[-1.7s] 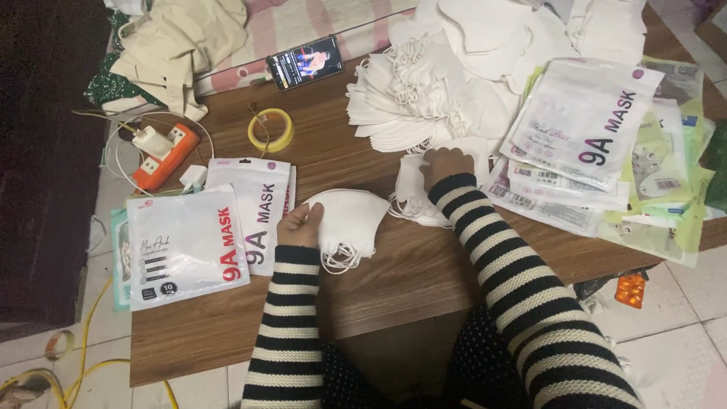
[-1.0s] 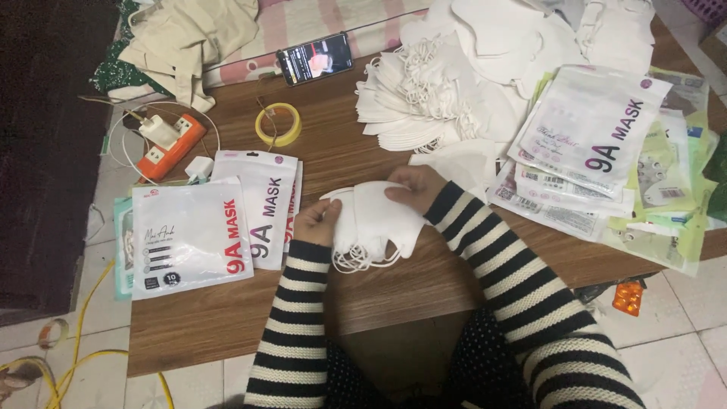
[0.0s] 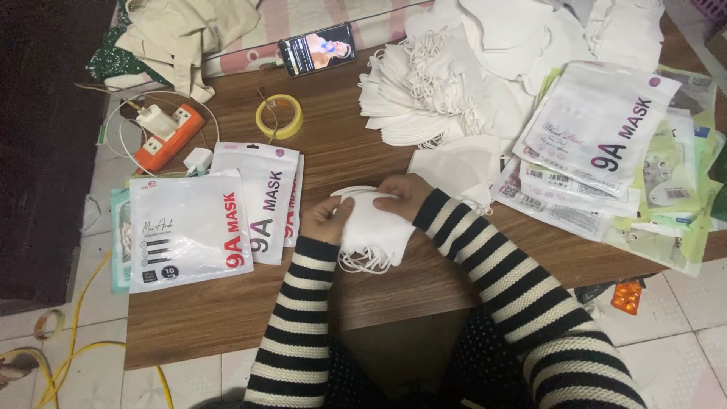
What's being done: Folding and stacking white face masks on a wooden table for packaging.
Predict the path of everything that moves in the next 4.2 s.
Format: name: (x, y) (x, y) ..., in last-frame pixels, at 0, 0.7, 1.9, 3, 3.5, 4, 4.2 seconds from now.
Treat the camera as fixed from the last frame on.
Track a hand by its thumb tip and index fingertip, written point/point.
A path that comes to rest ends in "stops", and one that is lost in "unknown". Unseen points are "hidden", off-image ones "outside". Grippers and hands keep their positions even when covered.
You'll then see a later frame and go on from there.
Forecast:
stack of white face masks: (369, 227) (358, 213) (359, 214) (356, 222) (366, 225) (360, 216) (364, 216)
white face mask: hidden (434, 182) (432, 183) (386, 210) (375, 221) hidden hidden
left hand: (353, 198)/(356, 199) (330, 193)/(334, 193) (332, 192)/(336, 194) (339, 192)/(344, 193) (348, 193)/(353, 196) (342, 193)/(340, 193) (340, 193)/(341, 191)
right hand: (374, 202)/(376, 199) (438, 180)/(445, 161) (444, 180)/(452, 158) (382, 184)/(386, 180) (376, 193)/(381, 192) (427, 164)/(426, 159) (437, 184)/(447, 158)

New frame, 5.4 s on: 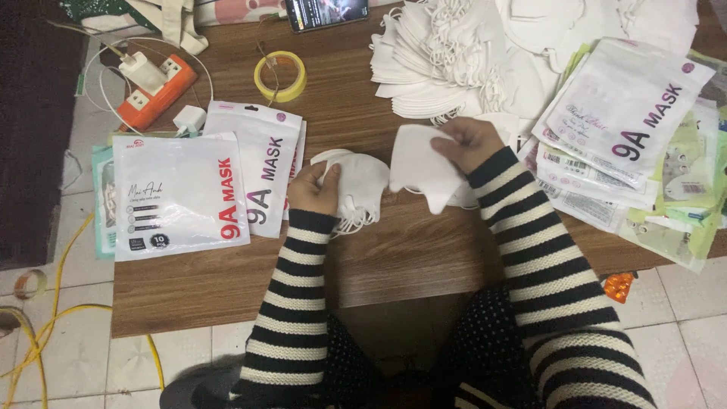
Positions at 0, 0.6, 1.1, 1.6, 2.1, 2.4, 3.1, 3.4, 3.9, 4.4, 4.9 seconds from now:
stack of white face masks: (356, 186) (366, 202) (374, 203) (375, 195) (379, 197) (378, 198) (362, 191) (360, 187) (352, 180) (374, 203) (392, 198)
white face mask: (426, 165) (389, 195) (387, 198) hidden hidden hidden hidden hidden hidden hidden hidden
white face mask: hidden hidden hidden (443, 162) (443, 162) (443, 162) (439, 161) (435, 162) (415, 166) (392, 204) hidden
left hand: (334, 162)/(332, 163) (353, 165)/(361, 170) (362, 173)/(364, 172) (350, 172)/(354, 167) (351, 178)/(364, 172) (354, 189)/(363, 176) (339, 184)/(351, 171) (338, 182)/(346, 169) (334, 174)/(339, 166) (368, 176)/(368, 177) (373, 172)/(372, 172)
right hand: (432, 143)/(433, 136) (392, 165)/(397, 165) (386, 169)/(390, 169) (452, 164)/(462, 133) (454, 164)/(462, 127) (454, 162)/(460, 130) (459, 140)/(459, 129) (457, 143)/(448, 133) (434, 153)/(421, 145) (405, 179)/(397, 174) (451, 163)/(467, 131)

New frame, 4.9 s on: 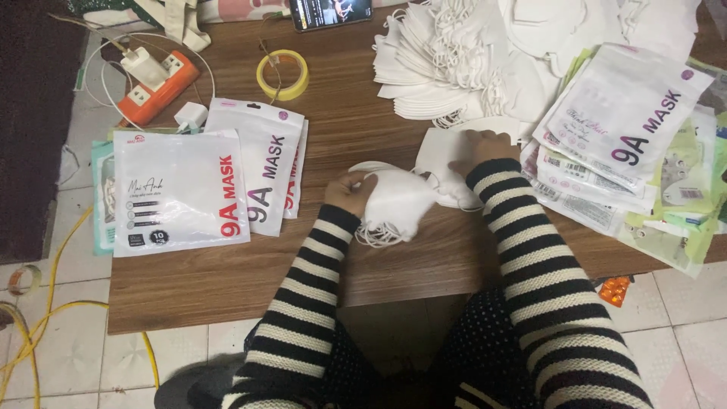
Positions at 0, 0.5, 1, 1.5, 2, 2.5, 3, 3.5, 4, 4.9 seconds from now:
stack of white face masks: (393, 199) (377, 189) (368, 195) (379, 199) (376, 202) (391, 192) (430, 163) (426, 157) stops
bundle of white face masks: (445, 161) (443, 157) (401, 176) (387, 188) (319, 156) (319, 156) (349, 173) (343, 174) (361, 190) (370, 189)
white face mask: hidden hidden hidden hidden hidden hidden hidden (423, 157) (383, 190) (378, 187)
left hand: (374, 173)/(373, 172) (338, 162)/(345, 159) (345, 160)/(352, 157) (357, 163)/(362, 159) (281, 150)/(287, 144) (278, 148)/(286, 144) (318, 156)/(325, 154) (319, 156)/(327, 155) (349, 164)/(354, 162) (349, 167)/(355, 163)
right hand: (452, 165)/(468, 134) (457, 144)/(460, 130) (410, 157)/(413, 155) (394, 168)/(396, 169) (387, 197)/(399, 162) (399, 188)/(407, 159) (451, 155)/(452, 128) (440, 137)/(441, 131) (389, 170)/(393, 165) (388, 163)/(397, 158)

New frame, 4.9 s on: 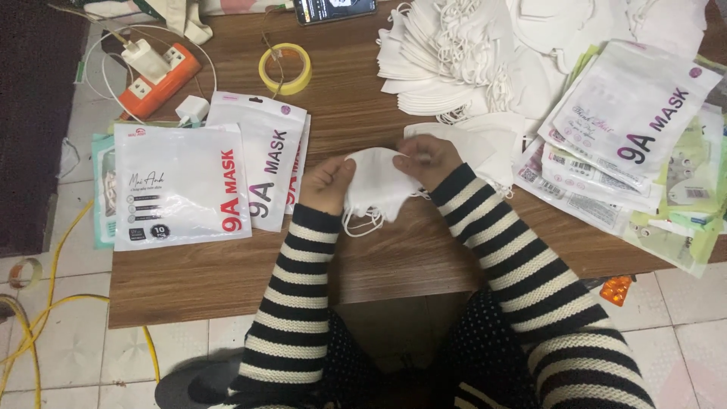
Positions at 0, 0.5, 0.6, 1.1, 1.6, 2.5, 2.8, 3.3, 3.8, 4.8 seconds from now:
bundle of white face masks: (373, 184) (379, 184) (381, 184) (345, 168) (352, 172) (367, 190) (376, 190) (353, 176) (359, 177) (360, 182)
white face mask: hidden hidden hidden (431, 153) (429, 154) (385, 188) (383, 188) hidden hidden hidden
white face mask: hidden hidden hidden hidden hidden hidden hidden (429, 153) (429, 153) (395, 176)
left hand: (352, 161)/(357, 157) (350, 157)/(356, 151) (360, 166)/(355, 152) (313, 156)/(315, 140) (324, 159)/(327, 151) (356, 163)/(362, 157) (352, 159)/(362, 158) (332, 160)/(334, 147) (335, 160)/(337, 148) (352, 160)/(353, 152)
right hand: (391, 157)/(400, 153) (390, 160)/(396, 154) (390, 162)/(396, 156) (447, 156)/(461, 130) (456, 146)/(456, 130) (389, 163)/(396, 156) (384, 164)/(397, 159) (443, 156)/(458, 130) (447, 159)/(460, 133) (396, 162)/(405, 152)

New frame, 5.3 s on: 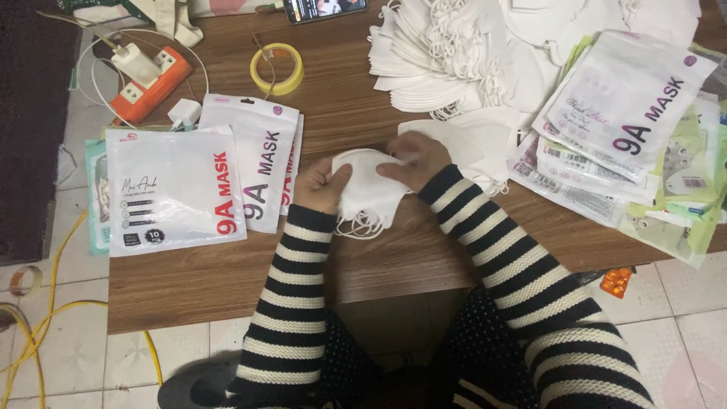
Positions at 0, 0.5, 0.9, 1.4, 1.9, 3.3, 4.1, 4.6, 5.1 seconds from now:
bundle of white face masks: (368, 187) (373, 183) (351, 174) (351, 175) (346, 175) (361, 185) (352, 181) (350, 185) (372, 193)
white face mask: hidden hidden hidden hidden hidden (422, 150) (424, 151) (393, 175) (380, 190)
left hand: (348, 164)/(350, 159) (348, 177)/(357, 155) (324, 172)/(335, 150) (323, 171)/(335, 149) (327, 166)/(332, 151) (336, 158)/(340, 157) (329, 157)/(334, 158) (336, 158)/(341, 158) (355, 164)/(361, 164)
right hand: (376, 168)/(391, 147) (385, 161)/(389, 157) (434, 160)/(444, 127) (437, 143)/(438, 129) (443, 129)/(439, 123) (433, 153)/(439, 122) (443, 136)/(442, 128) (398, 158)/(401, 152) (379, 167)/(380, 164)

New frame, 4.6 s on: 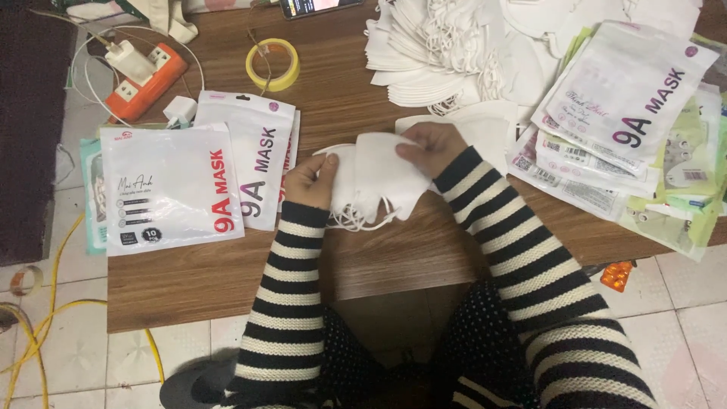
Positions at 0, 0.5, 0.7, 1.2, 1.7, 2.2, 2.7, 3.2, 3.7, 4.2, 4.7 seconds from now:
bundle of white face masks: (346, 182) (369, 189) (362, 181) (353, 178) (351, 177) (343, 175) (357, 184) (362, 185) (360, 182) (358, 181) (348, 177)
white face mask: (390, 172) (377, 187) hidden hidden hidden hidden hidden hidden hidden hidden hidden
white face mask: hidden hidden hidden (422, 147) (422, 147) (419, 149) (377, 177) hidden hidden hidden hidden
left hand: (332, 155)/(337, 155) (351, 161)/(357, 160) (339, 156)/(344, 156) (328, 154)/(332, 153) (325, 153)/(327, 153) (322, 153)/(325, 154) (342, 155)/(347, 154) (339, 155)/(341, 155) (335, 155)/(336, 153) (332, 156)/(335, 155) (323, 155)/(327, 155)
right hand: (395, 154)/(397, 148) (375, 164)/(377, 161) (398, 146)/(399, 139) (430, 150)/(441, 120) (435, 152)/(448, 127) (428, 136)/(435, 124) (380, 162)/(387, 154) (388, 150)/(392, 146) (436, 149)/(448, 117) (437, 148)/(444, 123) (426, 127)/(433, 120)

